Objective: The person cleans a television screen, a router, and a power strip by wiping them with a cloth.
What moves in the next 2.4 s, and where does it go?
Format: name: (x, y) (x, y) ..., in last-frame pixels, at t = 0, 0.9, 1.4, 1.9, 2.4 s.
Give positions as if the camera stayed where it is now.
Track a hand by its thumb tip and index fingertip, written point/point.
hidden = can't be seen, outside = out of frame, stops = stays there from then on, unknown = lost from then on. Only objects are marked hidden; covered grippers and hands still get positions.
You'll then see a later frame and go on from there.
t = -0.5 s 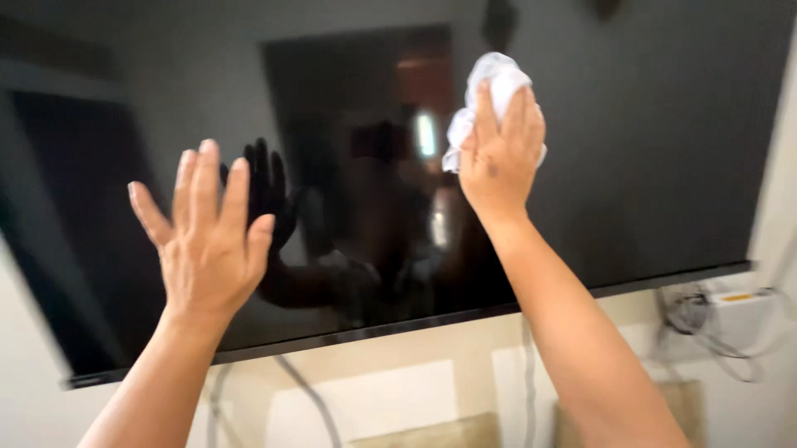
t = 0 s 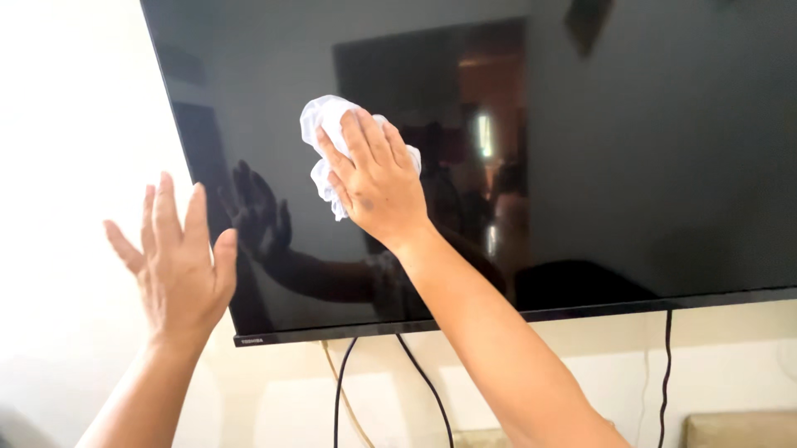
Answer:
white cloth: (351, 152) (734, 83) (732, 172) (423, 169) (332, 239)
left hand: (228, 232)/(196, 190) (506, 185)/(493, 136) (499, 214)/(495, 165) (242, 262)/(219, 213) (220, 266)/(189, 217)
right hand: (329, 169)/(322, 124) (709, 110)/(727, 62) (710, 177)/(745, 139) (405, 190)/(407, 146) (329, 260)/(300, 225)

